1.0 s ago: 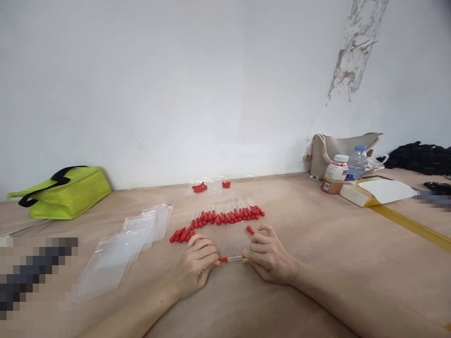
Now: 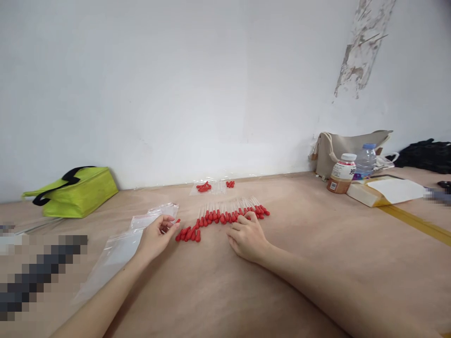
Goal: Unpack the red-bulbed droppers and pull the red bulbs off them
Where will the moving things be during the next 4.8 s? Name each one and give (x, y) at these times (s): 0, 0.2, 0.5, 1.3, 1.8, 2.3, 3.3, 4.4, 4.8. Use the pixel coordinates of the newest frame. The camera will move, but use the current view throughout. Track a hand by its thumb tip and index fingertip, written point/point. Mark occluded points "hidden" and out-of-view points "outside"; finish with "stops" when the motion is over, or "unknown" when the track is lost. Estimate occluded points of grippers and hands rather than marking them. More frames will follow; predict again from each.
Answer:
red rubber bulb: (177, 222) (181, 225) (178, 231) (179, 235) stops
red rubber bulb: (267, 213) (267, 213) (267, 213) (267, 213) (264, 211) (253, 220) (241, 258) (262, 226) (263, 231)
clear glass dropper tube: hidden hidden hidden (258, 202) (256, 203) (242, 216) (232, 259) (228, 238) (230, 240)
left hand: (180, 224)/(175, 222) (184, 228)/(179, 227) (181, 225)/(181, 230) (222, 244)/(221, 246) (227, 242)/(227, 237) (220, 240)/(220, 228) (227, 260)/(231, 261) (230, 242)/(232, 239) (230, 241)/(232, 236)
right hand: (230, 236)/(233, 239) (224, 255)/(228, 241) (225, 264)/(229, 242) (263, 203)/(269, 207) (263, 205)/(265, 210) (257, 221)/(258, 222) (242, 259)/(244, 258) (261, 227)/(264, 229) (267, 223)/(268, 219)

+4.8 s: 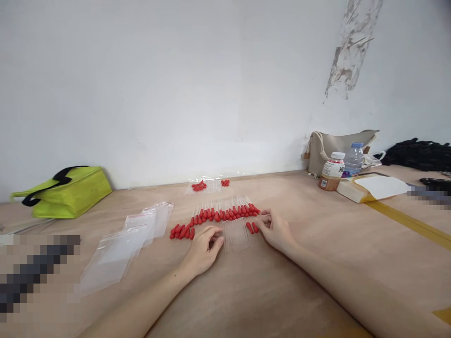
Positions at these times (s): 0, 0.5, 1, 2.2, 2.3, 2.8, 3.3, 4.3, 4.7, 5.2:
red rubber bulb: (255, 227) (263, 220) (254, 219) (252, 223) stops
red rubber bulb: hidden hidden hidden (250, 204) (244, 207) (217, 232) (216, 251) (168, 212) (169, 225) (169, 228)
clear glass dropper tube: hidden hidden hidden (245, 197) (240, 197) (230, 232) (226, 251) (230, 219) (221, 231) (221, 240)
left hand: (223, 238)/(225, 233) (220, 240)/(225, 238) (220, 241)/(225, 238) (218, 235)/(221, 226) (218, 231)/(222, 226) (220, 234)/(223, 233) (215, 254)/(220, 253) (166, 217)/(169, 212) (172, 225)/(170, 227) (168, 221)/(168, 223)
right hand: (259, 220)/(261, 216) (262, 208)/(264, 209) (253, 221)/(256, 219) (253, 206)/(248, 203) (248, 212)/(242, 207) (235, 240)/(229, 226) (229, 252)/(227, 251) (236, 224)/(232, 224) (220, 233)/(221, 237) (211, 257)/(220, 243)

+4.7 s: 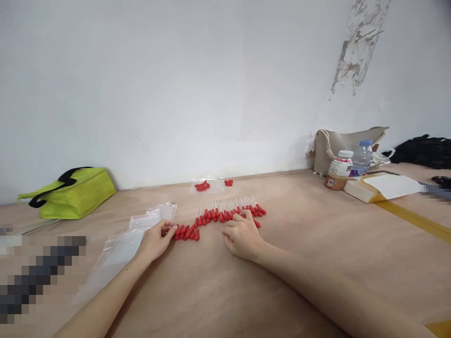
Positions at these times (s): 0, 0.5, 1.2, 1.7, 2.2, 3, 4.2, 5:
clear glass dropper tube: (226, 232) (227, 242) hidden hidden hidden hidden hidden hidden
red rubber bulb: hidden hidden (212, 216) (218, 216) (224, 239) (227, 254) (176, 224) (176, 227)
clear glass dropper tube: hidden hidden hidden (218, 205) (236, 233) (236, 254) (232, 237) hidden
left hand: (176, 226)/(174, 228) (172, 222)/(172, 223) (213, 225)/(213, 219) (217, 218)/(223, 215) (214, 250)/(219, 249) (229, 257)/(226, 258) (176, 226)/(173, 225) (179, 224)/(178, 223)
right hand: (225, 234)/(226, 238) (217, 259)/(225, 244) (268, 210)/(266, 209) (265, 216)/(261, 216) (245, 248)/(237, 225) (242, 254)/(239, 253) (233, 235)/(235, 237) (246, 226)/(247, 224)

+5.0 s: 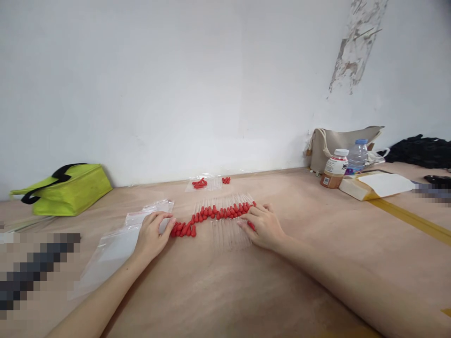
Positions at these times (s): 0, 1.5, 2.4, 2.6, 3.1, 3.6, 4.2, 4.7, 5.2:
red rubber bulb: hidden (218, 238) (205, 243) (195, 220) (173, 216) (174, 223) (170, 225) hidden hidden
clear glass dropper tube: hidden (231, 234) (242, 236) (240, 219) (235, 226) (230, 235) hidden hidden hidden
left hand: (175, 221)/(174, 219) (209, 245)/(216, 242) (204, 244)/(208, 244) (190, 227)/(195, 221) (172, 219)/(167, 216) (177, 222)/(176, 221) (171, 217)/(171, 219) (211, 217)/(210, 209) (208, 206)/(210, 206)
right hand: (241, 222)/(242, 221) (239, 242)/(232, 227) (244, 235)/(243, 236) (245, 223)/(241, 222) (238, 225)/(235, 226) (226, 248)/(231, 233) (251, 218)/(250, 216) (255, 214)/(254, 213) (256, 215)/(254, 213)

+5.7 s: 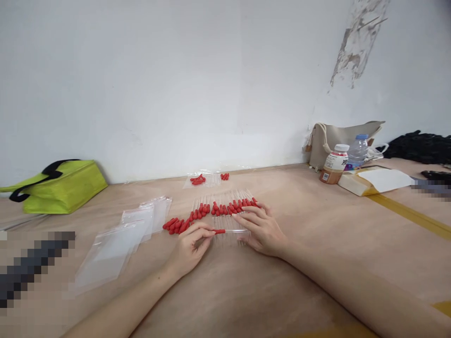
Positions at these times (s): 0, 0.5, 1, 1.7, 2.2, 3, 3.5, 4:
red rubber bulb: (219, 231) (221, 241) (204, 239) (176, 212) (180, 219) hidden hidden hidden
clear glass dropper tube: (235, 231) (231, 241) (245, 230) (237, 219) (231, 230) hidden hidden hidden
red rubber bulb: hidden hidden hidden hidden hidden hidden (206, 207) (203, 221)
clear glass dropper tube: hidden hidden hidden hidden hidden hidden (208, 197) (216, 212)
left hand: (209, 237)/(215, 237) (220, 243)/(221, 244) (204, 242)/(209, 242) (174, 213)/(170, 207) (181, 219)/(179, 217) (202, 214)/(199, 210) (210, 206)/(205, 208) (197, 224)/(197, 227)
right hand: (239, 236)/(234, 217) (235, 240)/(234, 240) (249, 231)/(246, 232) (238, 219)/(235, 222) (228, 239)/(232, 230) (246, 220)/(246, 217) (255, 221)/(253, 219) (250, 232)/(248, 211)

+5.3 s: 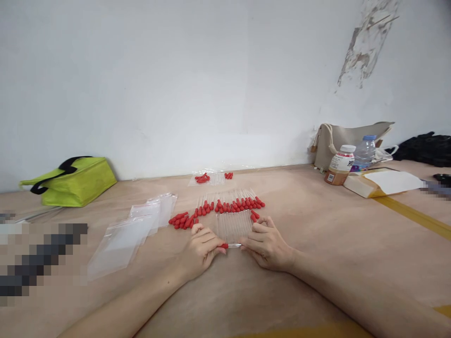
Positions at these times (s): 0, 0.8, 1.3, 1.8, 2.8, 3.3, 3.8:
red rubber bulb: (224, 246) (181, 201) (178, 207) (175, 212) hidden hidden hidden
clear glass dropper tube: (235, 245) (246, 222) (218, 226) (216, 230) hidden hidden hidden
red-bulbed glass dropper: hidden hidden hidden hidden (208, 202) (207, 214) (218, 235)
left hand: (225, 248)/(226, 247) (181, 205)/(185, 198) (180, 207)/(176, 207) (178, 205)/(179, 210) (210, 204)/(202, 206) (196, 217)/(196, 217) (206, 238)/(208, 235)
right hand: (244, 245)/(241, 245) (244, 223)/(239, 223) (220, 226)/(221, 228) (209, 242)/(220, 231) (260, 218)/(257, 220) (259, 217)/(255, 213) (230, 238)/(226, 232)

